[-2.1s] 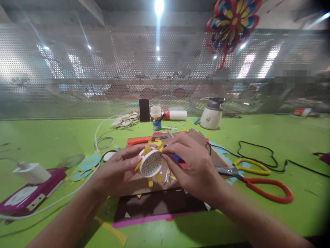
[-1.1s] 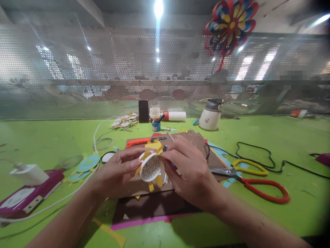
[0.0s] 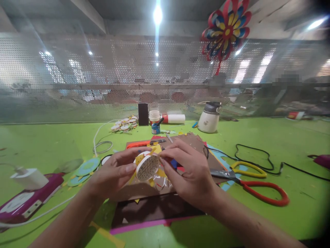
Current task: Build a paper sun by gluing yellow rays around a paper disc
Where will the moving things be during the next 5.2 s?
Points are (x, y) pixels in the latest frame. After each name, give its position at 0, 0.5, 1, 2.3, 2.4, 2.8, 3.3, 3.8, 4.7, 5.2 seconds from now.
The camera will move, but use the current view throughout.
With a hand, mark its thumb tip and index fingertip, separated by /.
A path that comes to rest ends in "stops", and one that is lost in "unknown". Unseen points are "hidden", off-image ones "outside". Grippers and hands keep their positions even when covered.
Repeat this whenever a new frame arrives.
white paper sun with yellow rays: (147, 167) (142, 164) (147, 160) (151, 163) (152, 163) (150, 166) (150, 172) (148, 171) (144, 167) (155, 176)
left hand: (138, 166)/(148, 151) (128, 157)/(140, 150) (142, 159)/(149, 145) (147, 166)/(152, 152) (146, 166)/(152, 152) (143, 162)/(151, 151) (140, 163)/(149, 155) (138, 161)/(148, 157) (137, 159)/(150, 163) (153, 166)/(162, 169)
right hand: (163, 159)/(157, 160) (170, 147)/(169, 153) (164, 155)/(156, 157) (154, 169)/(152, 175) (154, 168)/(153, 175) (159, 160)/(161, 172) (158, 162)/(158, 163) (162, 162)/(156, 164) (176, 148)/(176, 152) (158, 156)/(159, 161)

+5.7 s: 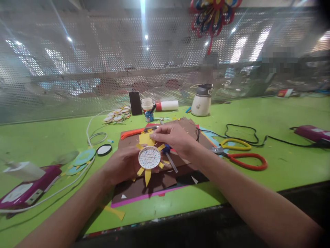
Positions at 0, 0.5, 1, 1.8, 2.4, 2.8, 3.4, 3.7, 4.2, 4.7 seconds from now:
white paper sun with yellow rays: (150, 158) (137, 141) (137, 141) (139, 138) (132, 136) (129, 136) (133, 138) (134, 139) stops
left hand: (146, 150)/(155, 153) (132, 138)/(142, 136) (134, 137)/(143, 132) (124, 129)/(141, 130) (133, 136)/(138, 134) (132, 135)/(134, 131) (134, 136)/(137, 133) (136, 138)/(137, 136) (138, 137)/(140, 136) (138, 138)/(140, 136)
right hand: (150, 136)/(153, 140) (155, 132)/(158, 140) (145, 142)/(149, 148) (146, 138)/(148, 147) (145, 142)/(148, 149) (149, 138)/(148, 142) (141, 144)/(143, 150) (141, 141)/(146, 147) (142, 134)/(144, 151) (141, 136)/(144, 153)

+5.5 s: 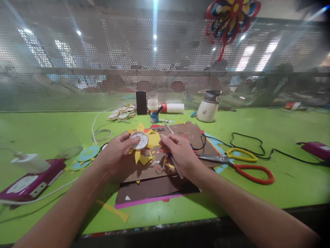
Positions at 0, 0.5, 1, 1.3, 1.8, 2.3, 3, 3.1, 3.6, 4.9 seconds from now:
white paper sun with yellow rays: (139, 141) (145, 145) (147, 149) (145, 146) (147, 145) (149, 149) (149, 149) (149, 149) (149, 149) (155, 139)
left hand: (144, 139)/(143, 136) (151, 144)/(150, 140) (152, 150)/(154, 141) (150, 144)/(152, 138) (152, 145)/(152, 139) (145, 137)/(151, 140) (140, 136)/(144, 141) (139, 135)/(145, 140) (145, 140)/(148, 139) (151, 145)/(148, 153)
right hand: (160, 135)/(161, 144) (156, 135)/(157, 145) (155, 137)/(156, 151) (161, 131)/(156, 142) (152, 140)/(153, 149) (152, 144)/(154, 151) (152, 144)/(153, 150) (152, 145)/(154, 150) (152, 142)/(154, 149) (160, 135)/(157, 140)

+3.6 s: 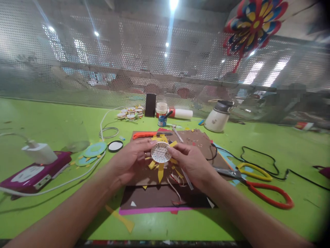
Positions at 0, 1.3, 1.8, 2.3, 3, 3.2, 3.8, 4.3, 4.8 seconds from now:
white paper sun with yellow rays: (161, 153) (170, 144) (170, 144) (169, 144) (163, 146) (163, 147) (166, 151) stops
left hand: (158, 144)/(161, 142) (166, 149)/(161, 158) (165, 151)/(159, 161) (166, 149)/(166, 139) (169, 154)/(169, 144) (169, 155)/(169, 146) (169, 149)/(175, 156) (166, 147)/(170, 153) (168, 149)/(172, 153)
right hand: (167, 147)/(166, 154) (176, 140)/(172, 145) (176, 140)/(169, 143) (175, 139)/(171, 144) (171, 143)/(164, 147) (170, 143)/(164, 148) (171, 143)/(168, 157) (174, 146)/(173, 144) (169, 152)/(165, 147)

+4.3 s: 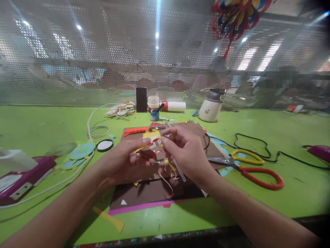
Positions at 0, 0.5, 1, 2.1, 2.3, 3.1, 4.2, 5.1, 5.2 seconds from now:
white paper sun with yellow rays: (152, 143) (151, 144) (151, 139) (156, 145) (155, 145) (155, 146) (159, 150) stops
left hand: (153, 141)/(159, 147) (155, 143)/(160, 147) (151, 148)/(158, 143) (162, 151)/(159, 137) (163, 151)/(158, 138) (162, 153)/(162, 137) (164, 157)/(166, 154) stops
right hand: (161, 139)/(161, 138) (156, 146)/(153, 141) (158, 139)/(160, 142) (160, 147)/(163, 153) (160, 147)/(163, 153) (160, 150)/(165, 154) (163, 153)/(166, 158) stops

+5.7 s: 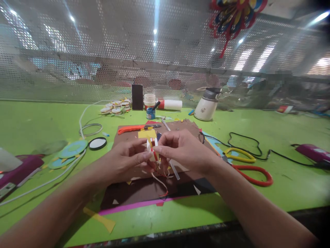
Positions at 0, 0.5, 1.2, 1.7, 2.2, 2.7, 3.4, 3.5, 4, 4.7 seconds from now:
white paper sun with yellow rays: (153, 149) (151, 144) (150, 145) (148, 136) (149, 133) (157, 135) (155, 148) (154, 148) (149, 143) (151, 143)
left hand: (159, 154)/(162, 153) (155, 151)/(161, 148) (150, 153)/(153, 154) (143, 146)/(145, 128) (144, 147)/(142, 124) (141, 151)/(147, 132) (152, 151)/(153, 147) (151, 149)/(152, 145) (144, 144)/(147, 142) (147, 145)/(148, 143)
right hand: (154, 149)/(160, 156) (156, 144)/(159, 154) (154, 151)/(158, 159) (164, 128)/(166, 139) (157, 128)/(151, 134) (161, 129)/(161, 134) (162, 129)/(160, 140) (162, 131)/(161, 143) (164, 125)/(158, 140) (159, 141)/(156, 145)

